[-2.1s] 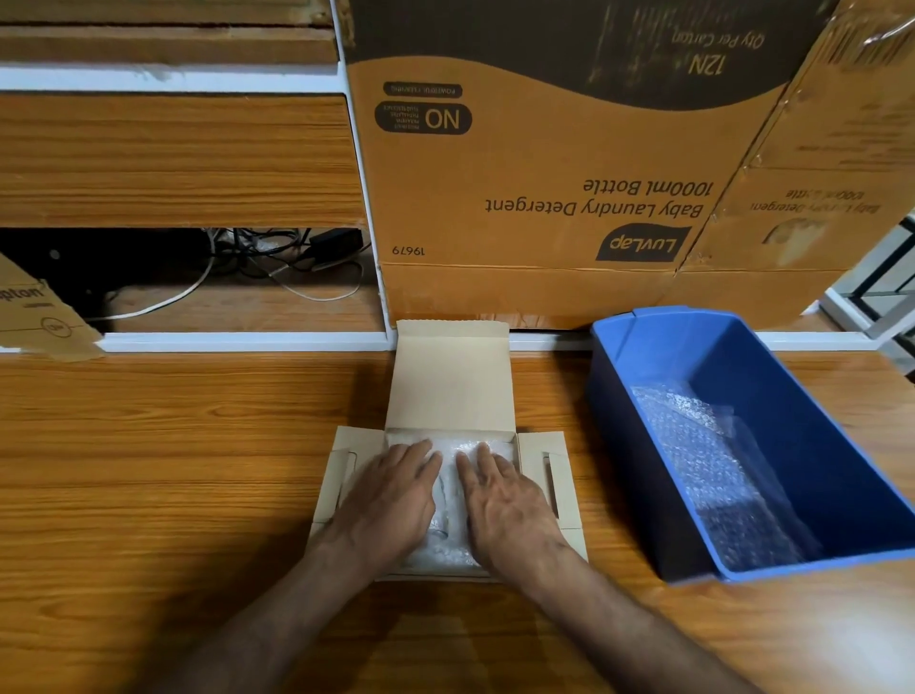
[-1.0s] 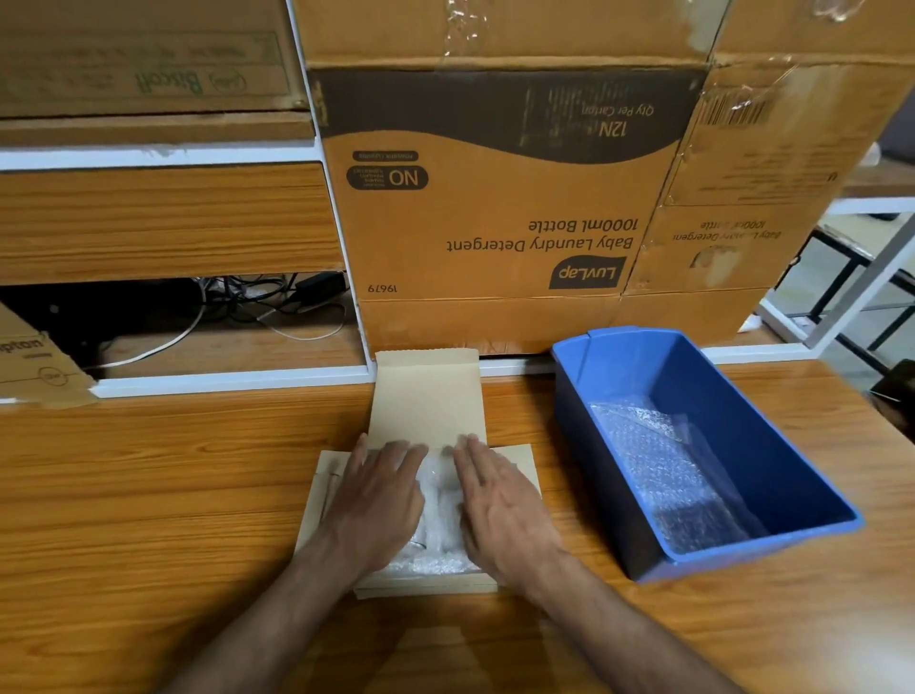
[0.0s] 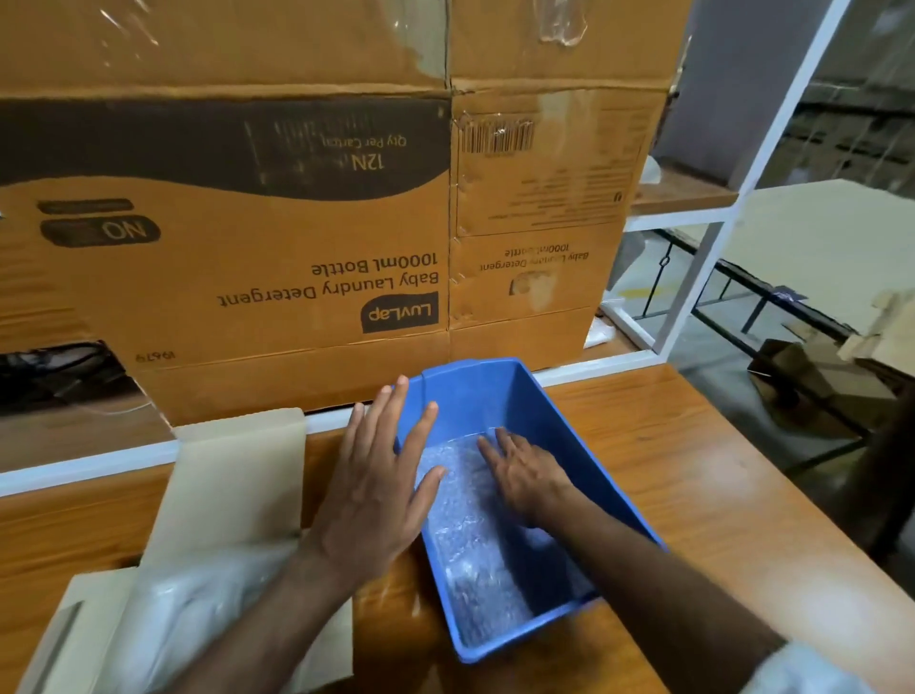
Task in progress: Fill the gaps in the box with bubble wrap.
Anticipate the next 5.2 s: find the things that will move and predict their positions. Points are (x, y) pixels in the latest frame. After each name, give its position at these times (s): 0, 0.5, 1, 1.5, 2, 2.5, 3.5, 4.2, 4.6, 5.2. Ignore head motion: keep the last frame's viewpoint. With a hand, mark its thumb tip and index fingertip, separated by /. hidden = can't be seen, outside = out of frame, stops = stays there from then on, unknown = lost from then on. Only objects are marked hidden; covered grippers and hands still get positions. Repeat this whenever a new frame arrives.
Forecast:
clear bubble wrap sheet: (486, 529) (486, 524) (440, 427) (139, 507) (25, 540) (16, 600) (114, 555) (27, 597) outside outside
clear bubble wrap sheet: (478, 532) (477, 531) (425, 424) (129, 480) (11, 553) (14, 609) (51, 602) outside outside outside
left hand: (437, 466)/(428, 408) (419, 466)/(414, 408) (450, 441)/(355, 345) (254, 453)/(315, 409) (90, 449)/(117, 435) (69, 486)/(68, 452) (67, 524)/(102, 489) outside (1, 580)/(11, 541) (73, 518)/(21, 448)
right hand: (503, 480)/(486, 427) (499, 453)/(493, 434) (494, 386)/(484, 387) (318, 338)/(300, 356) (236, 403)/(236, 405) (239, 454)/(229, 457) (315, 393)/(309, 399) (246, 410)/(251, 417) (223, 410)/(227, 416) (223, 460)/(281, 383)

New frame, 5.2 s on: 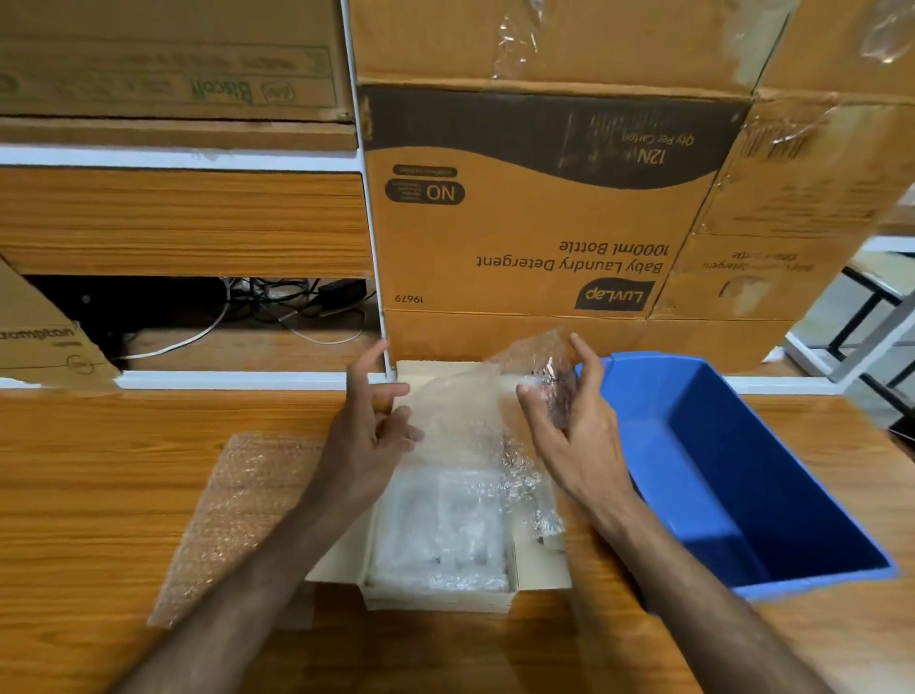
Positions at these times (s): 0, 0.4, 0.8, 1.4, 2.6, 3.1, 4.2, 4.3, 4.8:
clear bubble wrap sheet: (483, 436) (480, 434) (459, 445) (459, 423) (445, 528) stops
left hand: (406, 406)/(386, 347) (389, 427)/(411, 413) (408, 442)/(407, 391) (382, 383)/(386, 381) (391, 471)/(378, 437) (387, 500)/(384, 487) (387, 588)/(431, 484) (390, 589)/(431, 487) (369, 549)/(415, 479)
right hand: (525, 386)/(570, 333) (530, 408)/(519, 402) (518, 429)/(515, 413) (516, 394)/(514, 385) (494, 494)/(519, 444) (476, 497)/(486, 456) (510, 580)/(472, 488) (505, 578)/(473, 487) (492, 549)/(471, 467)

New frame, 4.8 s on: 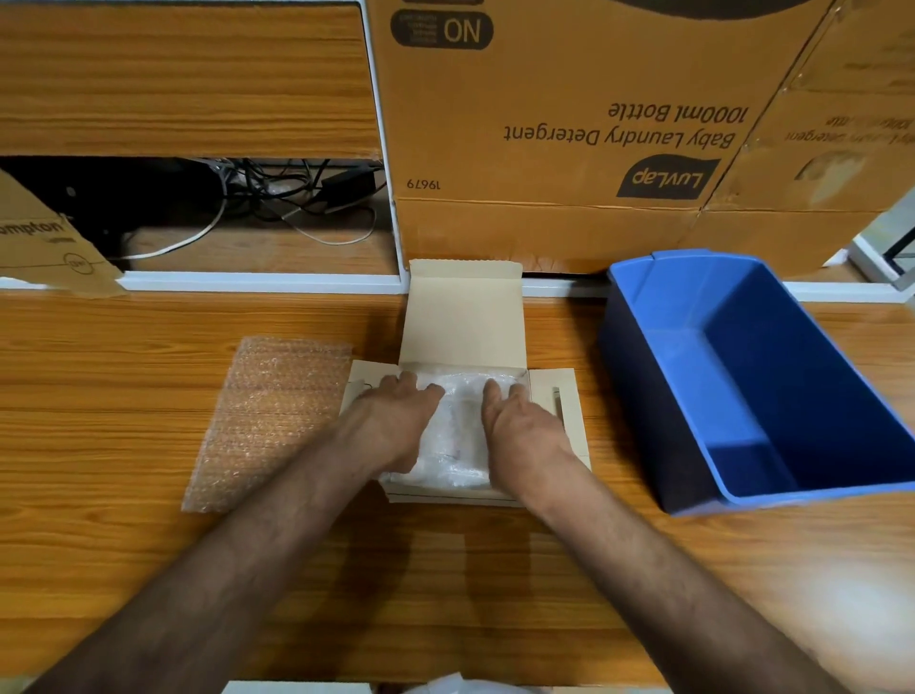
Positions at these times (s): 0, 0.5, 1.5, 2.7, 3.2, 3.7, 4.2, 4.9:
clear bubble wrap sheet: (272, 421) (272, 421) (272, 421) (252, 422) (197, 370) (340, 306) (445, 338) (473, 382)
left hand: (388, 449)/(433, 383) (394, 454)/(440, 377) (405, 436)/(441, 369) (222, 422)/(228, 392) (145, 353)/(159, 305) (272, 265)/(290, 259) (387, 279)/(414, 246) (422, 319)/(427, 275)
right hand: (512, 451)/(492, 371) (497, 453)/(485, 374) (487, 443)/(464, 359) (305, 479)/(286, 402) (268, 364)/(251, 311) (412, 287)/(390, 266) (534, 296)/(522, 275) (544, 327)/(541, 289)

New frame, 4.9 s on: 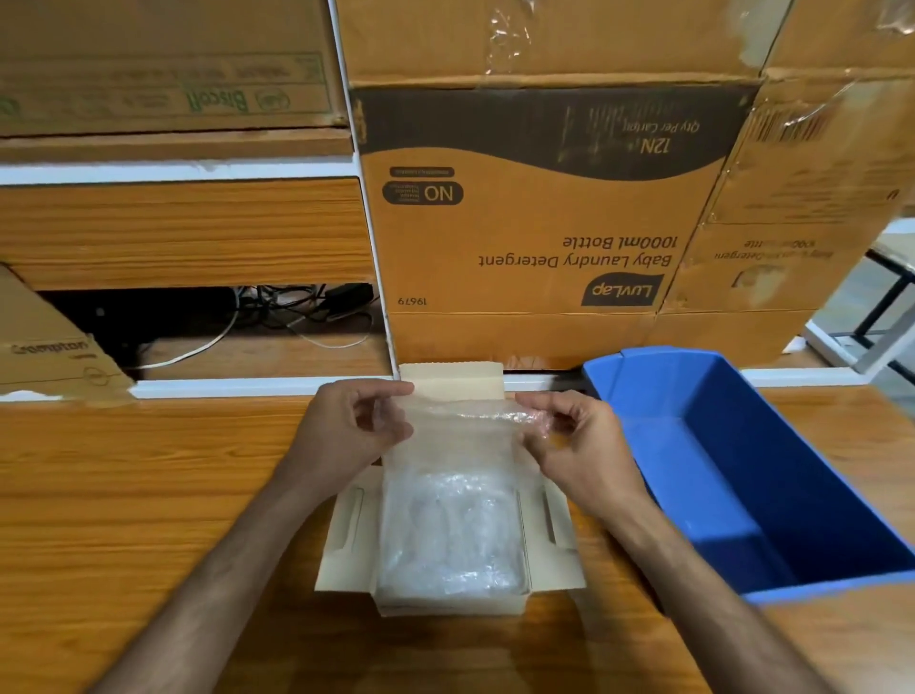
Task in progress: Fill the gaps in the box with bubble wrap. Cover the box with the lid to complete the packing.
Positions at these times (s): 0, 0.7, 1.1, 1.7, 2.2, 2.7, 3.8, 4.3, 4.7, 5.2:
clear bubble wrap sheet: (457, 486) (450, 534) stops
left hand: (410, 428)/(413, 388) (388, 575)/(392, 554) (419, 559)/(421, 493) (419, 571)/(437, 485) (397, 553)/(451, 489) (396, 560)/(435, 476) (413, 570)/(445, 487) (440, 561)/(447, 485) (368, 502)/(342, 468) (404, 518)/(396, 476)
right hand: (521, 430)/(516, 396) (519, 560)/(506, 543) (492, 549)/(489, 546) (489, 579)/(451, 486) (482, 560)/(453, 481) (487, 581)/(458, 483) (510, 562)/(453, 497) (486, 562)/(459, 484) (525, 523)/(540, 479) (505, 519)/(515, 479)

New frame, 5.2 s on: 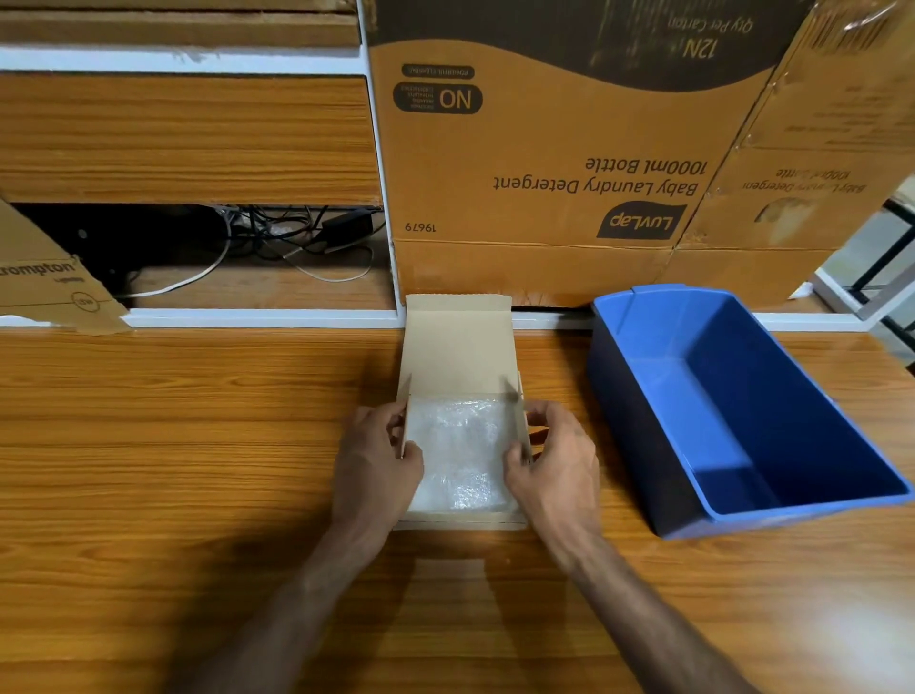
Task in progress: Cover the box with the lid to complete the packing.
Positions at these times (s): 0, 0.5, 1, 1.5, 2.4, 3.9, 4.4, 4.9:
small cardboard box with lid: (460, 436) (459, 438) (458, 439) (459, 439) (461, 437) (458, 474) (460, 477) (461, 468)
left hand: (414, 441)/(405, 402) (444, 472)/(436, 435) (423, 434)/(426, 407) (429, 435)/(416, 351) (425, 329)/(425, 274) (419, 520)/(423, 476) (417, 512)/(420, 486) (426, 526)/(431, 477)
right hand: (513, 443)/(525, 406) (474, 463)/(480, 437) (500, 433)/(490, 416) (492, 415)/(496, 362) (494, 385)/(529, 294) (517, 528)/(508, 467) (513, 523)/(506, 475) (506, 538)/(494, 473)

